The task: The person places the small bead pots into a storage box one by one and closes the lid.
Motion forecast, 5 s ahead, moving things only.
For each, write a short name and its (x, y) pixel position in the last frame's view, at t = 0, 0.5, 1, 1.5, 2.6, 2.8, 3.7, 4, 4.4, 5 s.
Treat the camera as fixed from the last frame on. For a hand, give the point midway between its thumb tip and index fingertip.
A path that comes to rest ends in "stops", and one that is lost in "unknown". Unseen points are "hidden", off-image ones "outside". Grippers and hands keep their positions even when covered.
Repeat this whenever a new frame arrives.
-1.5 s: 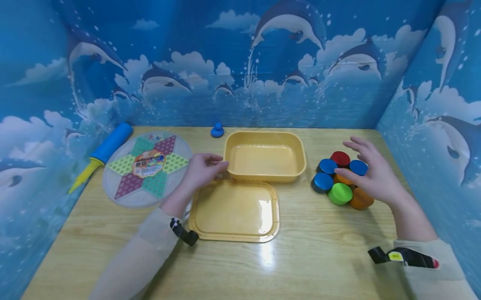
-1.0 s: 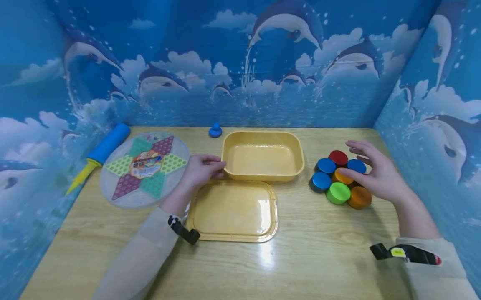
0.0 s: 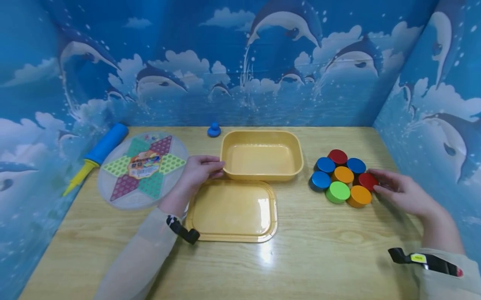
red bead pot: (367, 182) (366, 183) (370, 182) (377, 173) (337, 154) (330, 152) (292, 143) (283, 141) (268, 140) (250, 144)
right hand: (370, 178) (367, 182) (372, 182) (376, 173) (338, 153) (329, 151) (291, 142) (281, 141) (266, 139) (248, 144)

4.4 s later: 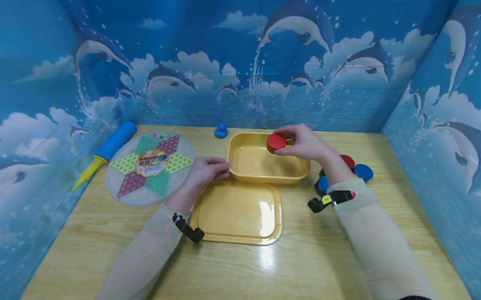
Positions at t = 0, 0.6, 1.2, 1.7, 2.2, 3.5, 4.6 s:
red bead pot: (276, 142) (258, 146) (247, 151) (242, 151) stops
right hand: (274, 142) (255, 146) (244, 151) (239, 152) (240, 149) (310, 158) (365, 195)

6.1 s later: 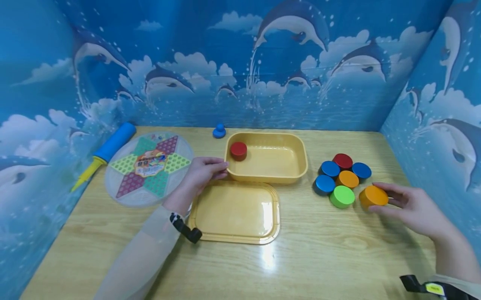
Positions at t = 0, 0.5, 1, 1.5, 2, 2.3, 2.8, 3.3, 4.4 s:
orange bead pot: (374, 197) (360, 182) (327, 166) (301, 158) (283, 152) (276, 150) (267, 150) (258, 151) (254, 151)
right hand: (370, 195) (357, 181) (324, 165) (299, 156) (280, 152) (273, 149) (263, 149) (255, 151) (255, 148)

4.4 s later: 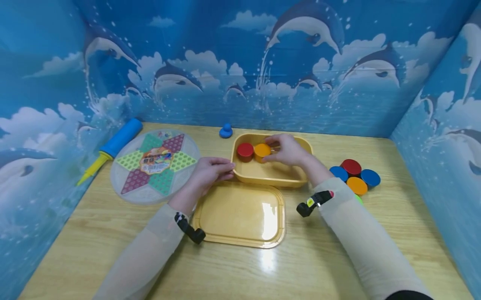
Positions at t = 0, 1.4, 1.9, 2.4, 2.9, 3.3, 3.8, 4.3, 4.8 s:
green bead pot: (359, 199) (359, 199) (359, 199) (359, 199) (359, 199) (359, 199) (350, 207) (349, 210) (353, 206)
right hand: (263, 150) (326, 169) (344, 180) (356, 189) (364, 200) (358, 205) (350, 208) (344, 210) (349, 206)

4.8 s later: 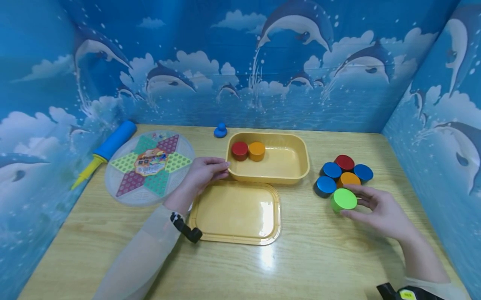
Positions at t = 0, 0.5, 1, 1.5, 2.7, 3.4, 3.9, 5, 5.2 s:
green bead pot: (343, 201) (338, 186) (322, 167) (299, 154) (276, 149) stops
right hand: (342, 201) (337, 187) (319, 167) (298, 154) (273, 149) (270, 151) (272, 149) (323, 150) (335, 151)

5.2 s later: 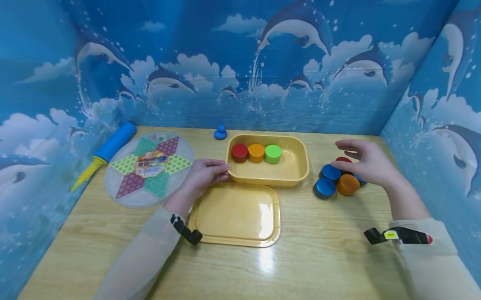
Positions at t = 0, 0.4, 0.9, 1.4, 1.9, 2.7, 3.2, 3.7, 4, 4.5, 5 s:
blue bead pot: (362, 179) (362, 179) (362, 179) (362, 175) (366, 173) (348, 157) (324, 151) (306, 147) (300, 147) (291, 152) (290, 155)
right hand: (334, 153) (354, 157) (364, 170) (357, 175) (361, 171) (346, 155) (322, 149) (303, 146) (297, 146) (289, 152) (287, 156)

